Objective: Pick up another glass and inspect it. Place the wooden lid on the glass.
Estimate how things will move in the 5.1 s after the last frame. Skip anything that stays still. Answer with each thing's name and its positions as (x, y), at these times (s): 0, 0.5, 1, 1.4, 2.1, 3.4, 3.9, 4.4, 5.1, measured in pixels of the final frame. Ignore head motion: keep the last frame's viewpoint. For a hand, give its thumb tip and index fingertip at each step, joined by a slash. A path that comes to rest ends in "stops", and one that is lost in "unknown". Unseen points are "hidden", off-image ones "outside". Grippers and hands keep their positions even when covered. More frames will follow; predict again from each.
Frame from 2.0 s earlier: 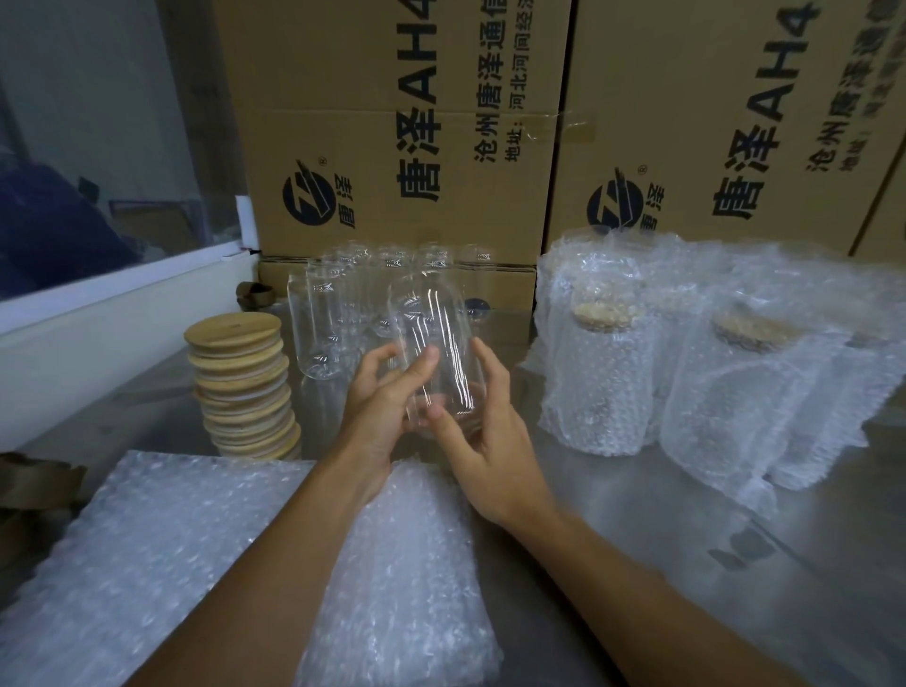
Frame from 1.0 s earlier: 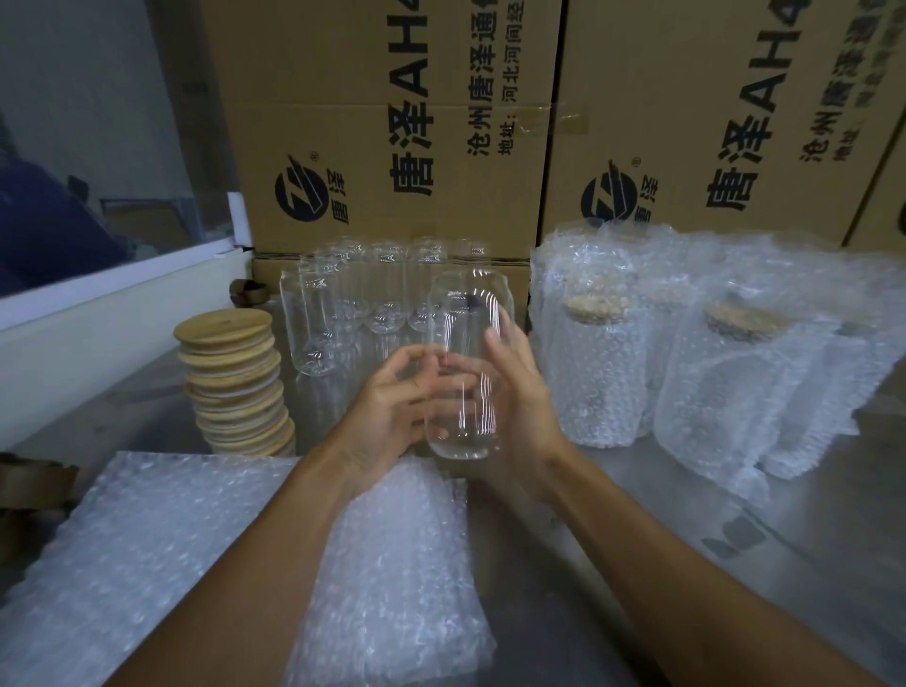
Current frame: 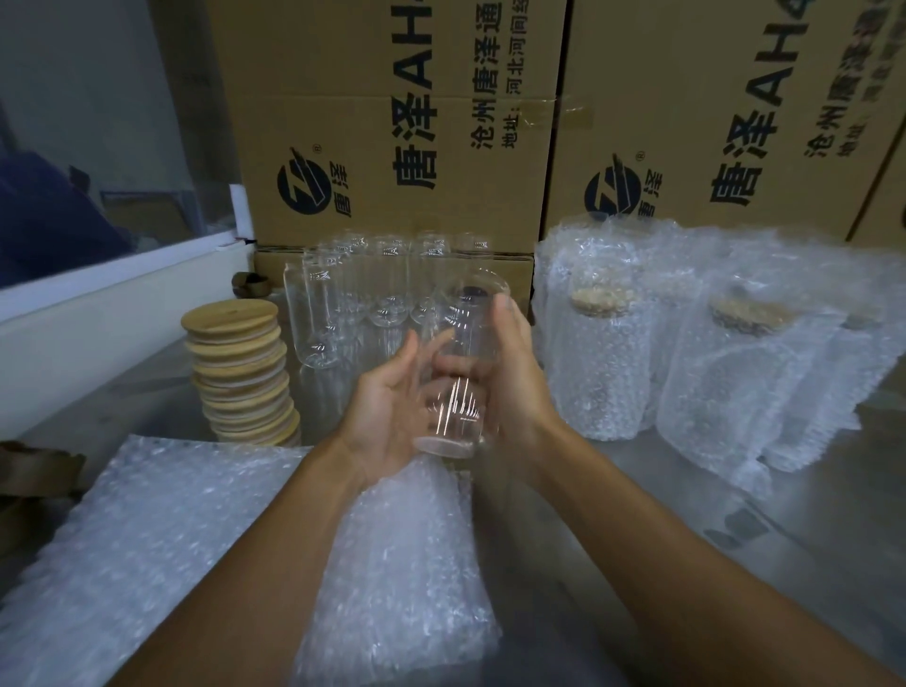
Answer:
clear glass tumbler: (462, 364) (452, 362) (431, 365) (433, 369) (440, 375) hidden hidden (437, 371) (439, 365)
round wooden lid: (229, 316) (229, 316) (229, 316) (229, 316) (229, 316) (229, 316) (241, 305) (448, 285) (474, 334)
left hand: (419, 331)/(464, 333) (425, 331)/(421, 308) (437, 338)/(398, 293) (430, 324)/(397, 287) (466, 346)/(407, 301) unknown
right hand: (494, 291)/(497, 289) (449, 323)/(487, 303) (476, 329)/(436, 331) (441, 328)/(457, 309) (481, 351)/(468, 334) (189, 351)/(234, 315) (205, 312)/(239, 297) (411, 297)/(443, 286) (456, 362)/(458, 291)

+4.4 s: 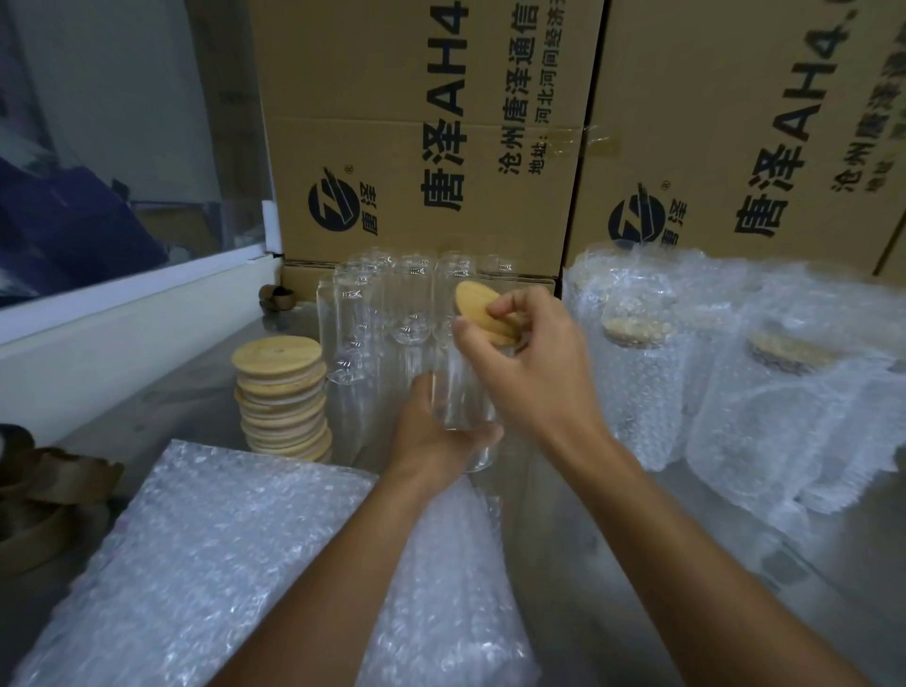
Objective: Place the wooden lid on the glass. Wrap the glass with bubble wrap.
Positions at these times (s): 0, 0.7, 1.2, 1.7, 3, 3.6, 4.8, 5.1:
clear glass tumbler: (467, 394) (470, 388) (473, 393) (472, 388) (498, 379) (517, 384) hidden hidden
round wooden lid: (487, 312) (507, 359) (512, 364) (506, 352) (498, 300) (522, 317) (528, 312) (528, 312)
bubble wrap pouch: hidden hidden hidden hidden hidden hidden (497, 414) (506, 375)
left hand: (494, 419)/(458, 376) (472, 440)/(443, 358) (469, 444)/(446, 359) (482, 439)/(441, 355) (506, 414)/(461, 351) (476, 404)/(479, 397) (451, 358)/(451, 362) (424, 325)/(408, 292)
right hand: (454, 323)/(484, 313) (491, 387)/(493, 316) (492, 390)/(492, 320) (482, 362)/(496, 331) (455, 382)/(505, 329) (499, 383)/(527, 356) (537, 320)/(529, 331) (602, 319)/(582, 313)

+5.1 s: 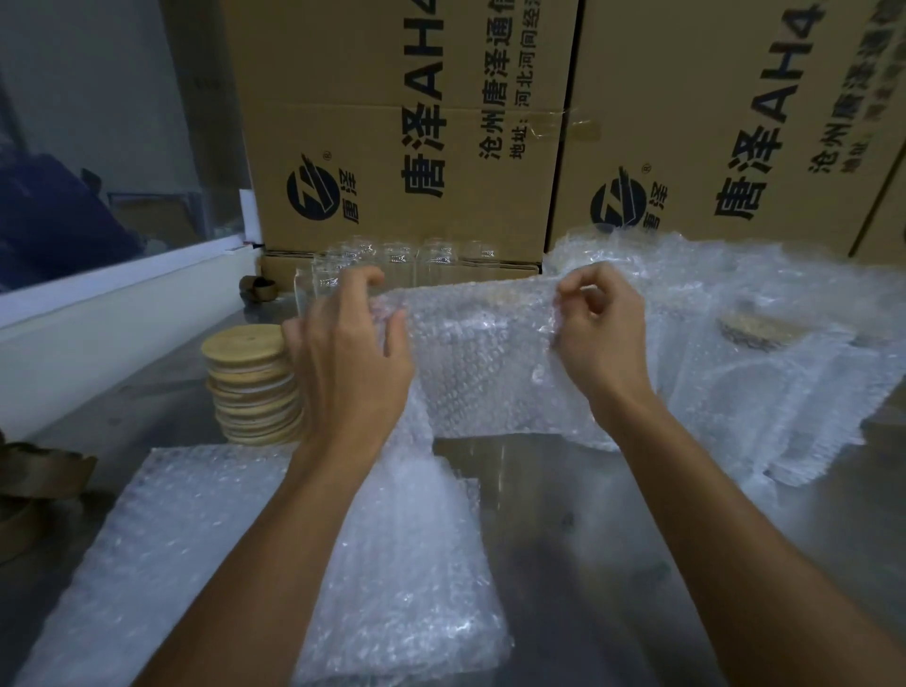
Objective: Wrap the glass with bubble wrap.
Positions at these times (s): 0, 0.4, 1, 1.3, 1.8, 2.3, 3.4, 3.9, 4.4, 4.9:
clear glass tumbler: hidden (500, 354) (500, 354) (500, 354) (500, 354) (500, 354) (500, 354) (500, 354) (500, 358) (504, 310)
round wooden lid: (503, 296) (503, 296) (503, 296) (503, 296) (503, 296) (503, 296) (503, 296) (503, 296) (504, 295) (534, 247)
bubble wrap pouch: (481, 358) (460, 347) (396, 365) (375, 371) (384, 365) (387, 373) (408, 388) (410, 387) (404, 388) (401, 382)
left hand: (396, 310)/(380, 277) (417, 333)/(423, 321) (420, 392)/(418, 363) (443, 422)/(436, 396) (429, 402)/(429, 390) (436, 412)/(441, 404) (411, 370)/(415, 385) (423, 380)/(425, 398) (420, 381)/(422, 400) (409, 379)/(414, 393)
right hand: (576, 301)/(556, 295) (526, 337)/(516, 316) (467, 376)/(461, 370) (451, 409)/(457, 408) (426, 405)/(432, 418) (437, 417)/(447, 420) (468, 404)/(500, 426) (498, 399)/(505, 393) (470, 394)/(533, 348) (457, 352)/(507, 319)

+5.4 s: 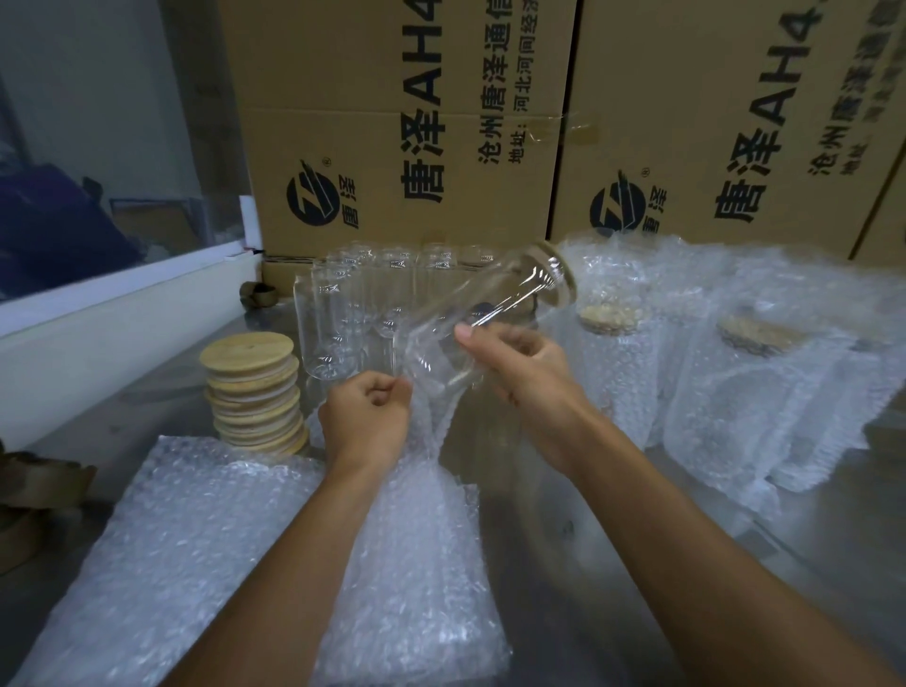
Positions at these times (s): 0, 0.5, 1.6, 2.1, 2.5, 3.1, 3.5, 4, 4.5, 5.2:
clear glass tumbler: (486, 319) (474, 362) (426, 397) (423, 387) (435, 378) (442, 390) (436, 391) (437, 396) (435, 393) (472, 381)
round wooden lid: (555, 273) (549, 319) (470, 418) (478, 392) (461, 377) (439, 333) (420, 334) (424, 340) (414, 337) (473, 317)
bubble wrap pouch: (411, 397) (413, 404) (390, 380) (410, 383) (434, 372) (442, 383) (436, 383) (436, 390) (434, 386) (473, 366)
left hand: (404, 380)/(408, 394) (396, 372)/(404, 381) (424, 372)/(434, 373) (404, 396)/(396, 420) (429, 348)/(432, 390) (419, 292)/(403, 312) (465, 351)/(411, 311) (438, 321)/(439, 321) (407, 316)/(422, 301) (517, 380)/(454, 311)
right hand: (451, 327)/(473, 334) (442, 390)/(482, 349) (427, 450)/(444, 364) (439, 386)/(459, 409) (459, 383)/(482, 394) (465, 311)/(477, 290) (468, 310)/(480, 288) (456, 323)/(431, 331) (404, 376)/(421, 296) (431, 390)/(475, 320)

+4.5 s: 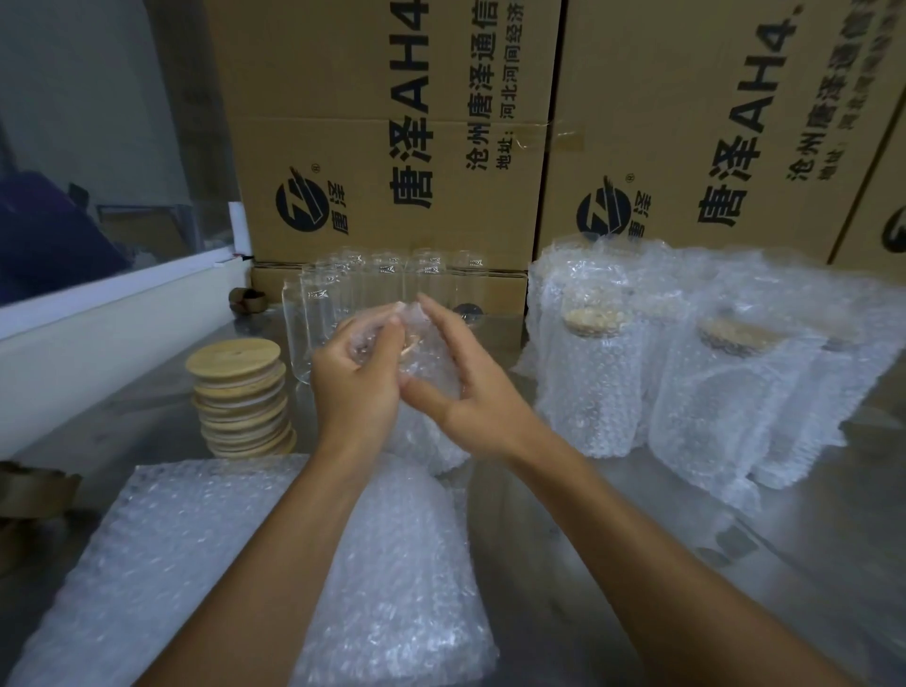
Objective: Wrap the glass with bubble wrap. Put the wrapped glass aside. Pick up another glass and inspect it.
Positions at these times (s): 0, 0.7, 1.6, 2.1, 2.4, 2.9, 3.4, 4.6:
clear glass tumbler: (422, 397) (459, 384) (629, 385) (660, 434) stops
round wooden lid: (401, 341) (459, 321) (639, 310) (669, 359) stops
bubble wrap pouch: (422, 390) (460, 370) (631, 379) (663, 423) stops
clear glass tumbler: (309, 330) (309, 330) (309, 330) (309, 330) (309, 330) (309, 330) (318, 335) (512, 394)
left hand: (393, 321)/(407, 306) (502, 382)/(440, 315) (695, 356)/(610, 290) (741, 409)/(645, 336) (765, 424)/(656, 310) (407, 306)/(389, 287) (331, 307)/(328, 306) (500, 443)/(536, 394)
right hand: (390, 381)/(408, 301) (418, 394)/(462, 324) (482, 490)/(481, 479) (463, 488)/(463, 462) unknown

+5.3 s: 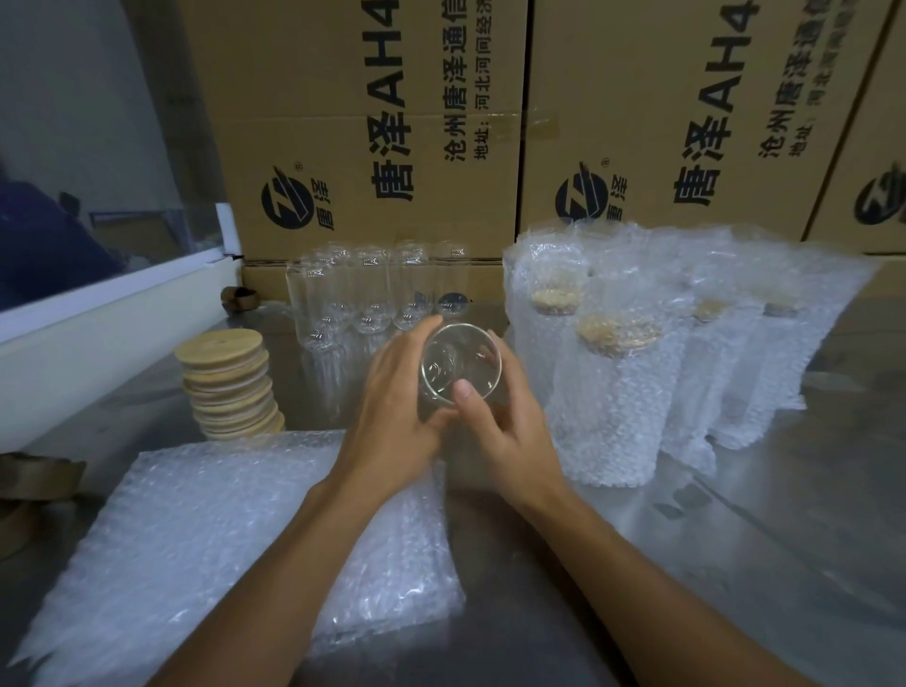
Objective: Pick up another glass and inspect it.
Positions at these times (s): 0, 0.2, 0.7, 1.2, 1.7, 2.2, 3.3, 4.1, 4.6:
clear glass tumbler: (459, 365) (448, 376) (461, 404) (442, 379) (441, 379) (447, 398) (421, 359) (413, 361) (427, 384)
left hand: (451, 404)/(442, 316) (438, 403)/(426, 329) (444, 443)/(458, 353) (453, 426)/(424, 326) (435, 417)/(420, 328) (436, 435)/(448, 341) (444, 401)/(395, 306) (381, 327)/(336, 298) (391, 347)/(404, 349)
right hand: (454, 385)/(478, 334) (434, 400)/(468, 333) (450, 386)/(485, 384) (476, 374)/(465, 345) (425, 395)/(453, 346) (474, 362)/(481, 382) (455, 364)/(453, 318) (402, 422)/(456, 328) (478, 354)/(463, 331)

